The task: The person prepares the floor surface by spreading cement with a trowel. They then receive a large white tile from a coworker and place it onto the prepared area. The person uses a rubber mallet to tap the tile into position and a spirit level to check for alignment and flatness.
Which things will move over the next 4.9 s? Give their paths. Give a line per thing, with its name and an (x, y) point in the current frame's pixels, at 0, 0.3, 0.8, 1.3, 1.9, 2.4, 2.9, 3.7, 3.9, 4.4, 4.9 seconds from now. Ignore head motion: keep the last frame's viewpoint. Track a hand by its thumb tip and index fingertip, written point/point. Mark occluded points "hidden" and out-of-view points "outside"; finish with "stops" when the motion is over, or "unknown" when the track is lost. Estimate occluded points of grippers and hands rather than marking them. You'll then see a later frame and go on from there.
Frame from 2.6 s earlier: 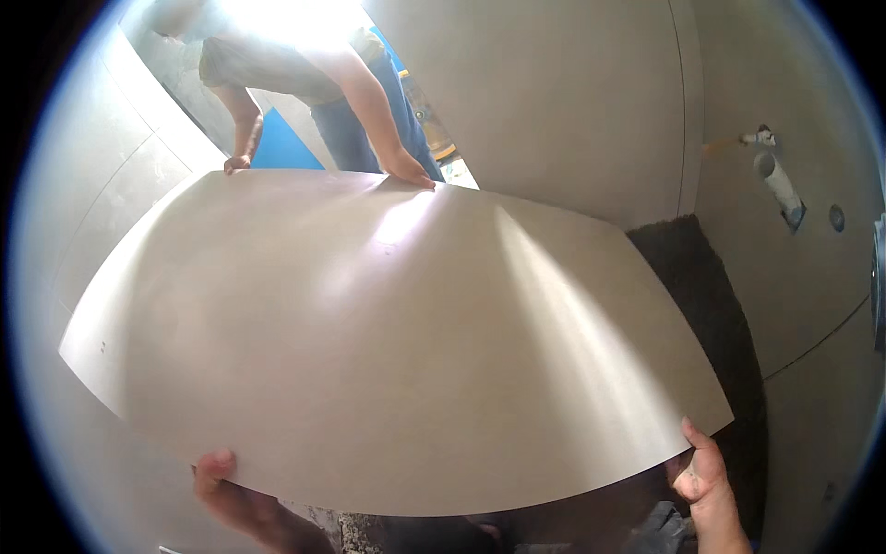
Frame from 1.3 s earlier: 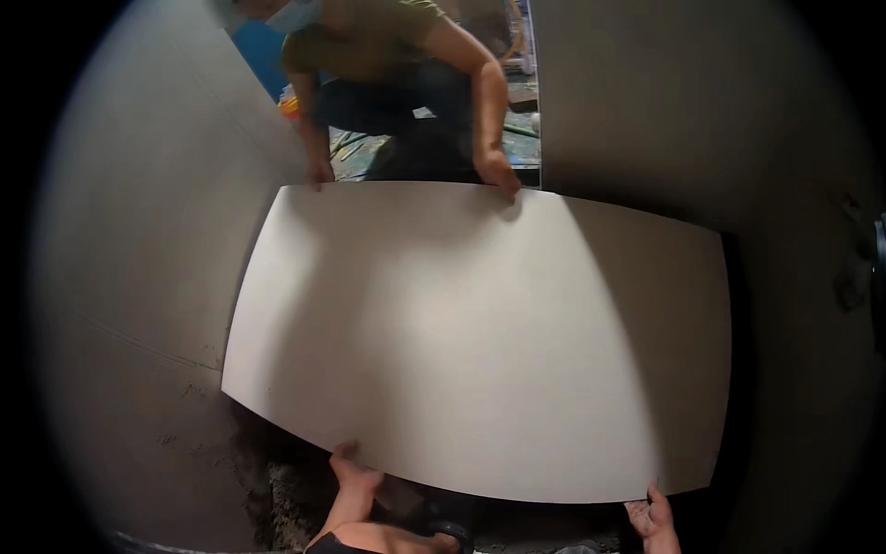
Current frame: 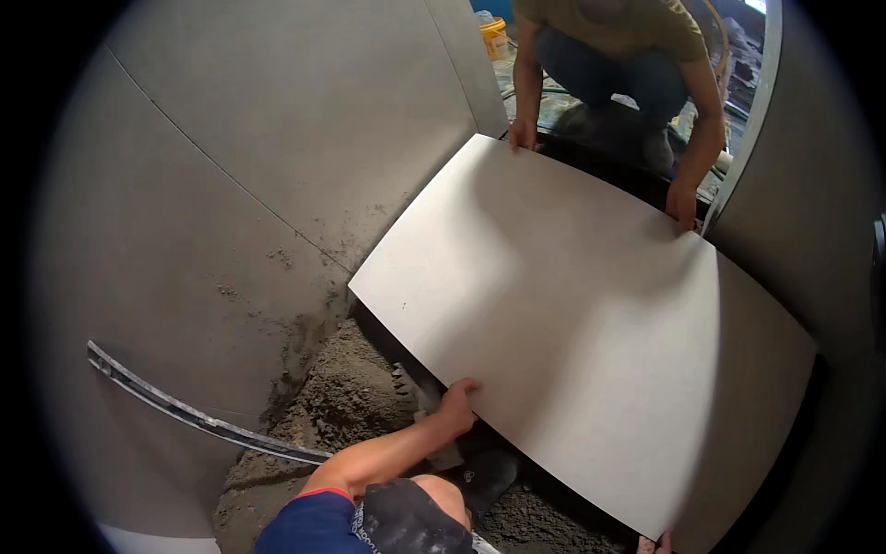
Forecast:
right hand: (673, 534)/(665, 523) (677, 526)/(670, 516) (673, 522)/(669, 510) (676, 517)/(670, 505) (677, 512)/(671, 501) (678, 509)/(673, 499) (680, 508)/(675, 498) (673, 510)/(663, 503) (672, 509)/(661, 504) (674, 509)/(661, 511) (695, 516)/(686, 519)

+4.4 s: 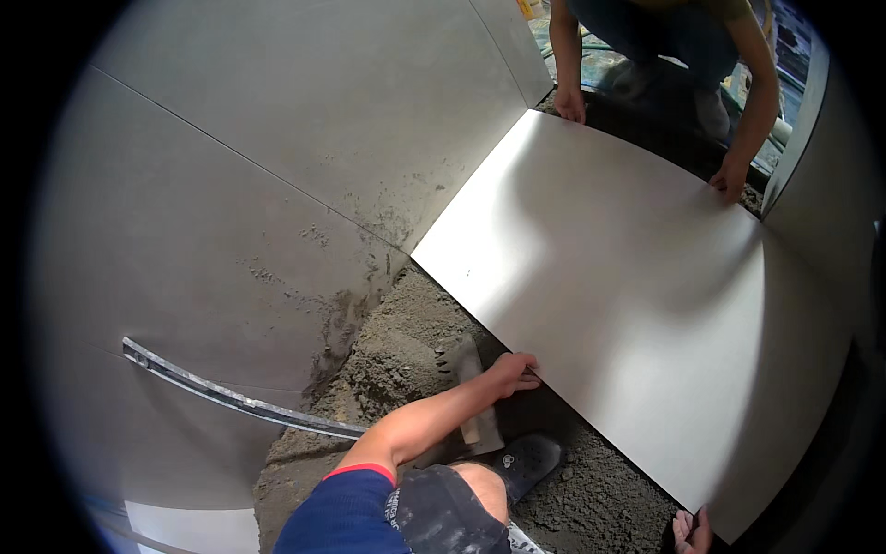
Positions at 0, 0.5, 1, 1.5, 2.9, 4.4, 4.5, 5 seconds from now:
large white floor tile: (644, 298) (645, 298) (626, 301) (651, 316) (633, 299) stops
red rubber tapping paddle with white handle: hidden hidden hidden hidden outside (666, 286) (655, 286) (641, 200)
left hand: (535, 360)/(537, 364) (535, 360)/(538, 365) (512, 358)/(512, 371) (509, 351)/(506, 366) (443, 356)/(425, 339) (552, 249)/(509, 227) (555, 248)/(512, 227) (548, 226)/(519, 202)
right hand: (704, 506)/(691, 507) (723, 516)/(713, 518) (735, 514)/(748, 518) (730, 519)/(750, 520) outside (689, 329)/(685, 356) (677, 321)/(674, 348) (662, 240)/(661, 275)

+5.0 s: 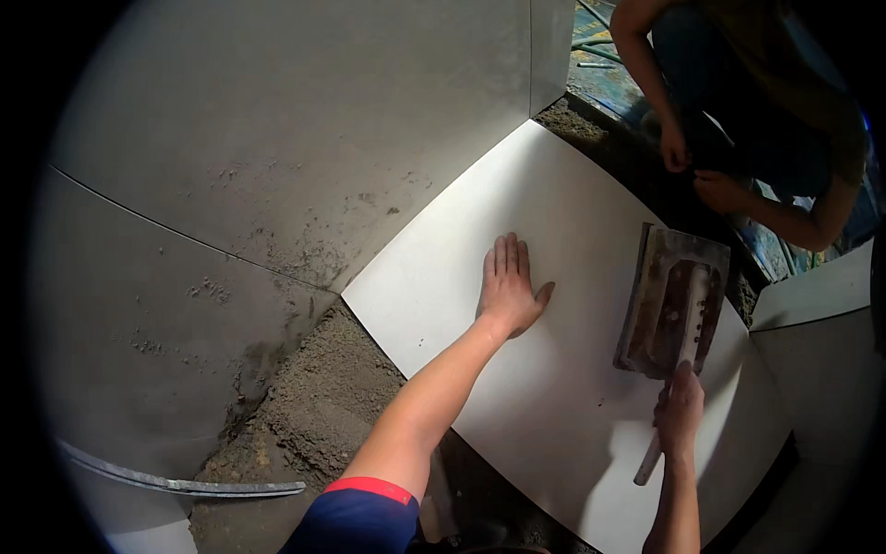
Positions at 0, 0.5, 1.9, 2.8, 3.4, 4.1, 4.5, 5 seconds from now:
red rubber tapping paddle with white handle: (676, 305) (636, 302) (717, 431) (728, 412) (718, 364) (582, 208) (578, 213) (551, 261)
left hand: (548, 284)/(519, 242) (548, 284)/(519, 243) (501, 264)/(480, 228) (600, 534)/(626, 512) (473, 267)/(432, 240) (483, 274)/(439, 244) unknown
right hand: (685, 362)/(669, 390) (647, 327)/(639, 360) (715, 452)/(689, 467) (733, 448)/(707, 458) (714, 432)/(690, 453) (608, 250)/(605, 295) (598, 251)/(600, 291) (571, 278)/(577, 315)

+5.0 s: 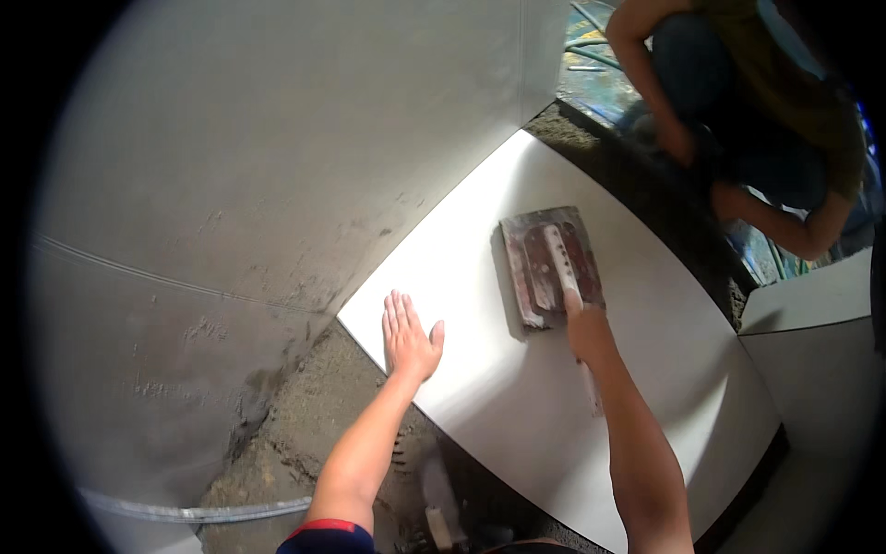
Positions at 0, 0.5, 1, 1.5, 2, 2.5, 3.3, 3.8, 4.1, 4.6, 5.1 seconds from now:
red rubber tapping paddle with white handle: (554, 270) (522, 297) (503, 312) (562, 338) (554, 366) (654, 431) (716, 444) (705, 472) (693, 491) (686, 505) (727, 463)
left hand: (445, 320)/(410, 291) (441, 339)/(407, 314) (441, 336)/(408, 310) (440, 339)/(408, 313) (428, 333)/(398, 307) (534, 361)/(504, 325) (541, 359)/(518, 323) (539, 342)/(514, 306) (534, 336)/(508, 299) (542, 339)/(516, 301) (538, 355)/(515, 315)
right hand: (573, 288)/(577, 320) (555, 349)/(562, 368) (529, 334)/(538, 363) (575, 396)/(573, 415) (569, 402)/(566, 418) (654, 469)/(628, 484) (702, 472)/(676, 479) (680, 501)/(657, 500) (672, 519)/(647, 516) (676, 525)/(650, 523) (708, 502)/(682, 515)

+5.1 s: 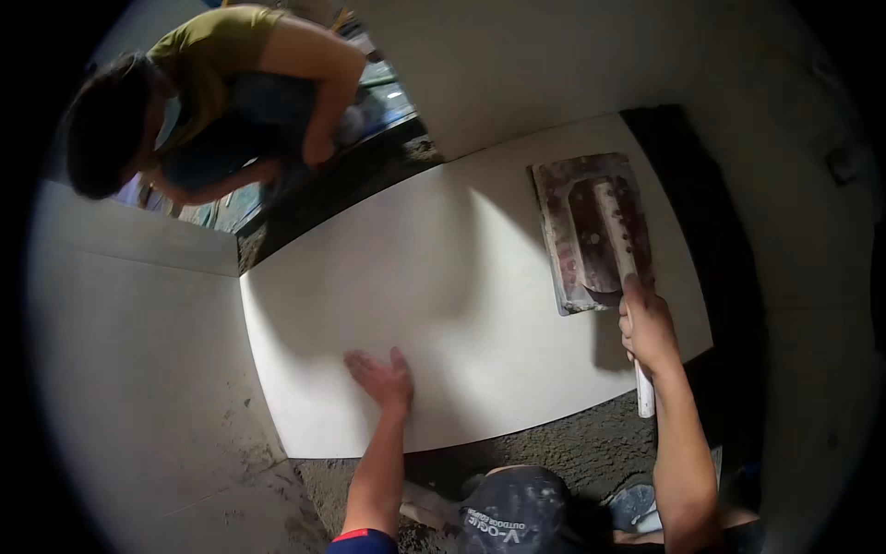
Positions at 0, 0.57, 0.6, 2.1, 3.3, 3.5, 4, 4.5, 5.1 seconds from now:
red rubber tapping paddle with white handle: (597, 235) (469, 280) (458, 284) (643, 200) (678, 200) (677, 200) (707, 175) (701, 180) (694, 179)
long metal spirit level: hidden hidden hidden (250, 546) (274, 370) (275, 366) (286, 366) (287, 377) (279, 380)
left hand: (397, 356)/(356, 356) (413, 351)/(368, 352) (411, 354)/(367, 355) outside (279, 368)/(276, 367) (282, 367)/(282, 365) (298, 364)/(288, 367) (301, 380)/(290, 383) (302, 385)/(292, 392)
right hand: (633, 283)/(627, 322) (487, 301)/(509, 310) (485, 300)/(507, 308) (673, 212)/(677, 193) (708, 235)/(716, 212) (705, 231)/(714, 211) (728, 229)/(729, 210) (733, 215)/(730, 197) (713, 220)/(714, 200)

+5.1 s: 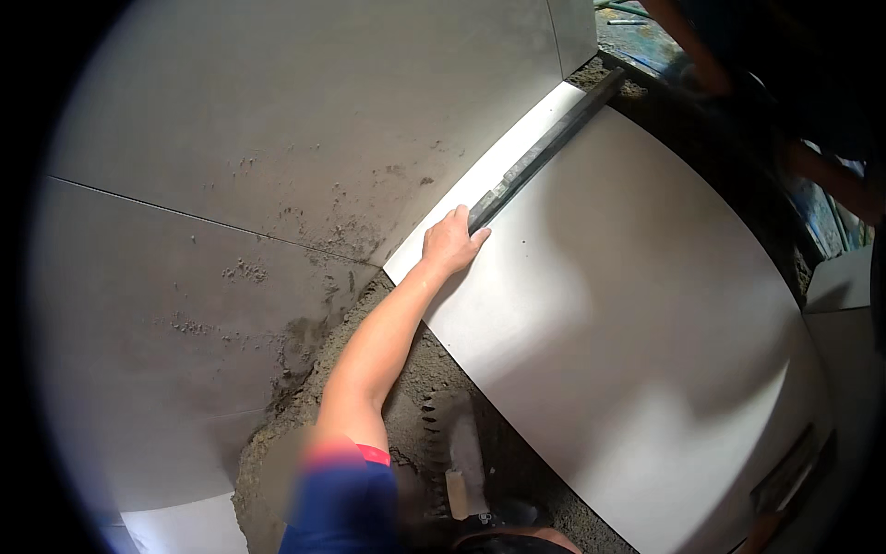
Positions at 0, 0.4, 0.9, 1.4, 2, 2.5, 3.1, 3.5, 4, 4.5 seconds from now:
long metal spirit level: (487, 208) (490, 206) (486, 203) (527, 250) (593, 496) (630, 429) (732, 430) (728, 415) stops
left hand: (486, 231)/(464, 221) (485, 231)/(465, 220) (478, 220)/(460, 219) (403, 334)/(387, 334) (592, 497)/(609, 494) (628, 438)/(647, 438) (737, 409)/(764, 379) (742, 419)/(755, 369) (745, 413)/(758, 360) (742, 398)/(752, 355)
right hand: (767, 509)/(781, 501) (768, 508)/(782, 500) (765, 511)/(780, 505) (776, 501)/(786, 503) outside/(644, 552) outside/(639, 543) (655, 502)/(670, 491) (665, 476)/(686, 466) (669, 467)/(690, 459) (674, 456)/(688, 456)

